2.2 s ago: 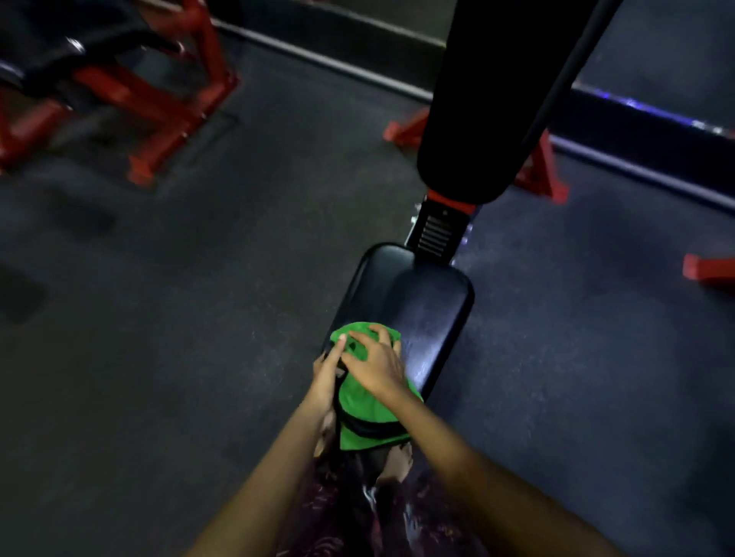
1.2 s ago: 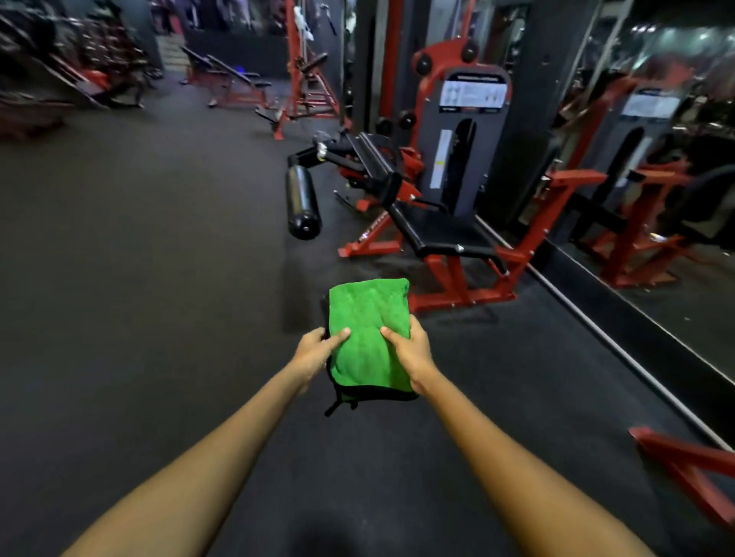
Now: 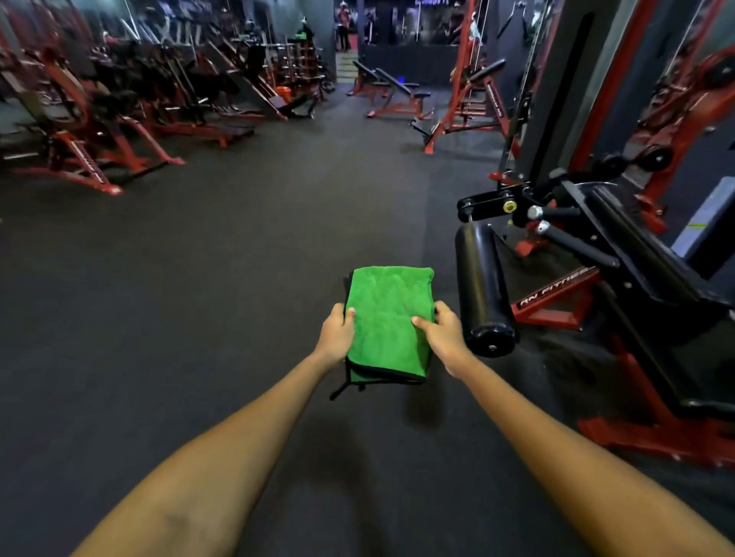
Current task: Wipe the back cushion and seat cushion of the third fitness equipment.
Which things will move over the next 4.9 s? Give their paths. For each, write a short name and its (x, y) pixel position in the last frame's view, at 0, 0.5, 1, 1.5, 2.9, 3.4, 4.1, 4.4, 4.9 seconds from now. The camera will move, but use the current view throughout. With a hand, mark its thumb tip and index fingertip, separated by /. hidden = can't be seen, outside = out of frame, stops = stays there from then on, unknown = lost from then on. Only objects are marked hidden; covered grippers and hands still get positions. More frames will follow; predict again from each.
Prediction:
green cleaning cloth: (389, 322) (405, 245) (449, 227) (479, 234) (478, 233) (478, 236) (479, 256) (475, 238) (469, 238)
left hand: (350, 309)/(353, 316) (381, 232)/(382, 224) (439, 211)/(441, 210) (471, 224)/(483, 222) (462, 231)/(496, 241) (461, 231)/(499, 239) (461, 233)/(499, 240) (445, 237)/(482, 239) (469, 234)/(498, 249)
right hand: (413, 321)/(419, 316) (422, 247)/(426, 244) (461, 237)/(465, 235) (493, 233)/(499, 240) (478, 223)/(489, 238) (483, 228)/(494, 243) (497, 249)/(503, 262) (473, 231)/(480, 242) (471, 234)/(486, 238)

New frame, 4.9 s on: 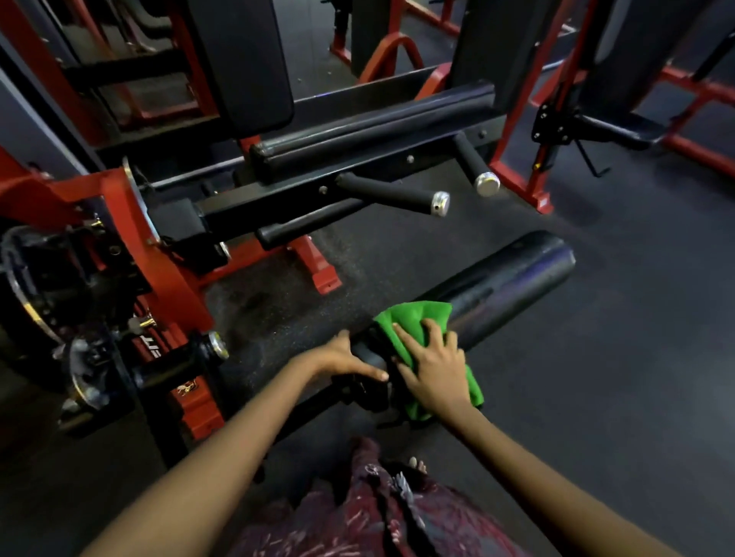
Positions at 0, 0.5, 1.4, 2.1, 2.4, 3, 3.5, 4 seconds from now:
green cleaning cloth: (426, 351) (424, 356) (470, 328) (424, 342) (476, 324) (469, 318) (479, 320) (443, 335)
left hand: (385, 377)/(347, 333) (387, 390)/(344, 331) (390, 387)/(345, 321) (388, 393)/(346, 332) (399, 406)/(357, 336) (398, 387)/(358, 320) (402, 405)/(363, 328) (406, 380)/(361, 314)
right hand: (397, 364)/(397, 330) (396, 354)/(398, 317) (445, 318)/(450, 291) (389, 340)/(391, 313) (444, 319)/(450, 293) (436, 312)/(444, 285) (446, 311)/(452, 289) (416, 339)/(411, 304)

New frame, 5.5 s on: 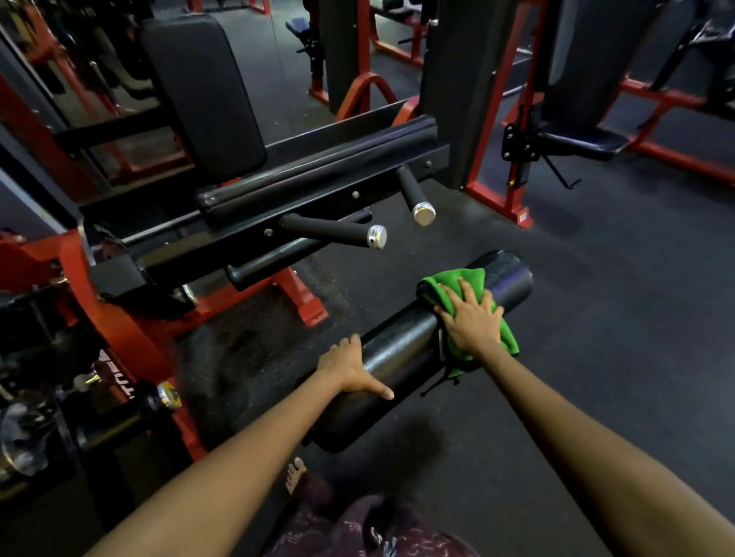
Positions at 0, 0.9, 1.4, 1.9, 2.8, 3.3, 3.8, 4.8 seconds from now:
green cleaning cloth: (466, 315) (428, 345) (408, 349) (424, 332) (461, 318) (442, 329) (417, 349) (512, 288)
left hand: (392, 395)/(357, 334) (400, 380)/(359, 326) (345, 318)/(325, 305) (393, 375)/(354, 338) (405, 392)/(354, 337) (399, 383)/(356, 340) (388, 392)/(361, 338) (430, 370)/(379, 317)
right hand: (436, 307)/(444, 286) (394, 356)/(393, 324) (374, 379)/(374, 348) (384, 331)/(385, 312) (430, 316)/(432, 296) (412, 323)/(412, 299) (389, 374)/(389, 344) (485, 274)/(495, 260)

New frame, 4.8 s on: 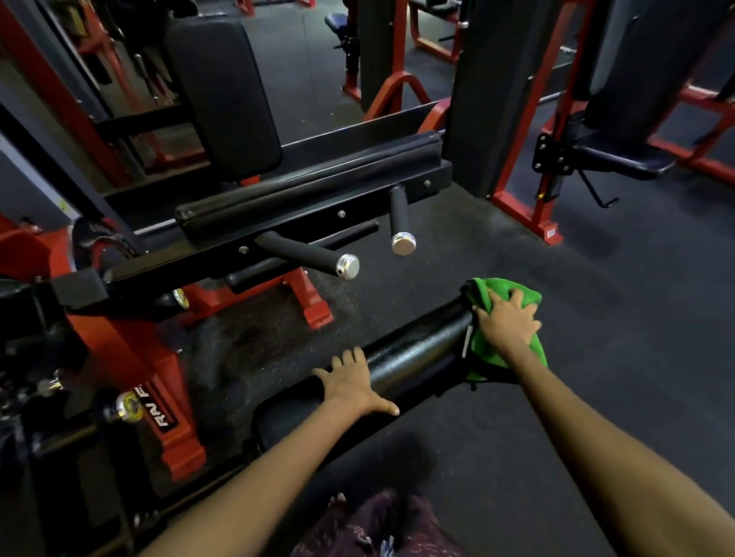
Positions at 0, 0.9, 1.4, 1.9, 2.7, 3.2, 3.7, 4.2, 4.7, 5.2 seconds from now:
green cleaning cloth: (504, 326) (413, 370) (487, 337) (471, 345) (482, 338) (461, 346) (419, 380) (414, 375) (491, 332) (481, 338)
left hand: (398, 411)/(355, 344) (382, 395)/(340, 346) (395, 418)/(346, 350) (383, 406)/(344, 345) (389, 426)/(348, 352) (389, 409)/(347, 344) (384, 409)/(352, 353) (381, 394)/(346, 333) (384, 417)/(354, 348) (403, 408)/(373, 360)
right hand: (476, 308)/(490, 293) (381, 366)/(383, 334) (455, 320)/(466, 300) (443, 328)/(452, 306) (455, 323)/(466, 302) (433, 333)/(438, 310) (388, 383)/(390, 346) (382, 373)/(384, 335) (467, 317)/(478, 298) (460, 326)/(465, 303)

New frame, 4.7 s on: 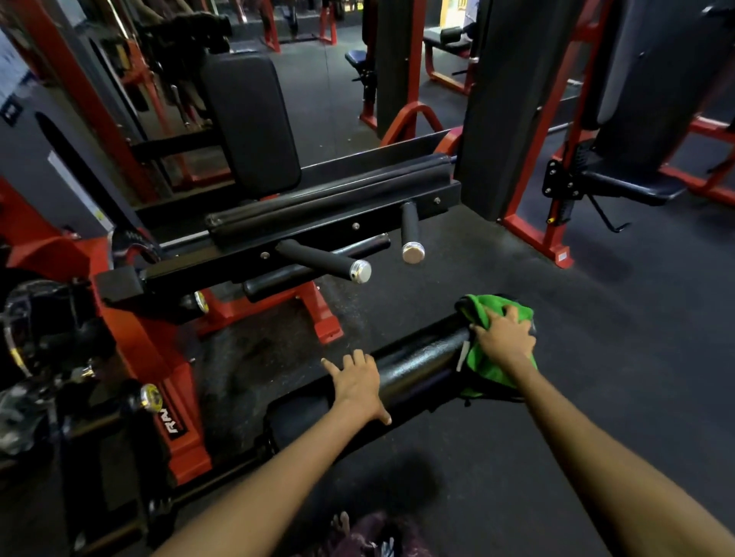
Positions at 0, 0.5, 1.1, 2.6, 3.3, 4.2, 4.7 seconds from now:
green cleaning cloth: (497, 342) (487, 348) (473, 354) (525, 339) (505, 336) (490, 337) (507, 334)
left hand: (390, 419)/(363, 353) (409, 412)/(381, 364) (408, 406)/(368, 345) (421, 414)/(387, 342) (421, 419)/(390, 343) (455, 371)/(420, 323) (459, 391)/(432, 323)
right hand: (473, 327)/(485, 310) (466, 336)/(472, 313) (449, 346)/(449, 320) (501, 321)/(516, 302) (484, 324)/(488, 304) (462, 332)/(462, 304) (478, 323)/(484, 299)

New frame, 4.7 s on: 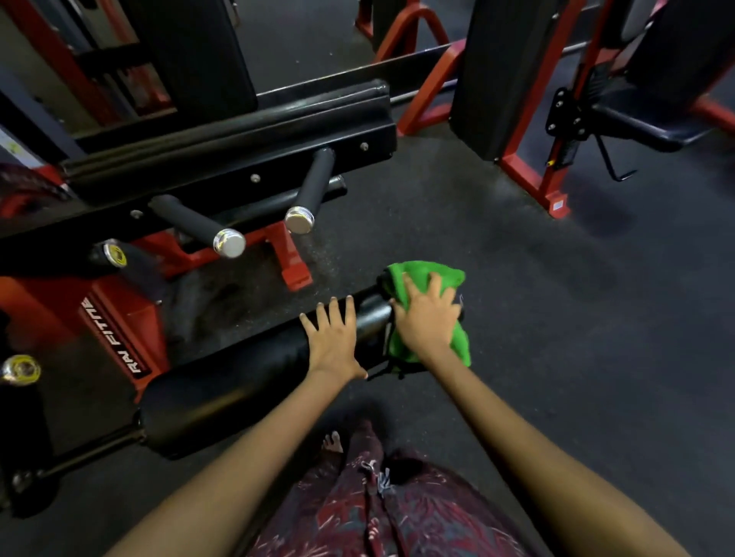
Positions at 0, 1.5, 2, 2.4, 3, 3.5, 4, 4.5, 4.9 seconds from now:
green cleaning cloth: (426, 312) (431, 305) (440, 301) (400, 322) (387, 321) (396, 322) (431, 305) (444, 297) (462, 311)
left hand: (366, 371)/(345, 296) (357, 367)/(326, 298) (367, 356)/(333, 297) (366, 350)/(325, 279) (367, 359)/(336, 302) (369, 347)/(335, 286) (381, 364)/(343, 300) (380, 361)/(345, 302) (385, 349)/(350, 300)
right hand: (394, 299)/(408, 271) (403, 283)/(415, 262) (417, 284)/(427, 262) (380, 341)/(372, 301) (365, 318)/(365, 286) (366, 314)/(368, 282) (395, 289)/(407, 267) (417, 273)/(429, 258) (435, 322)/(437, 285)

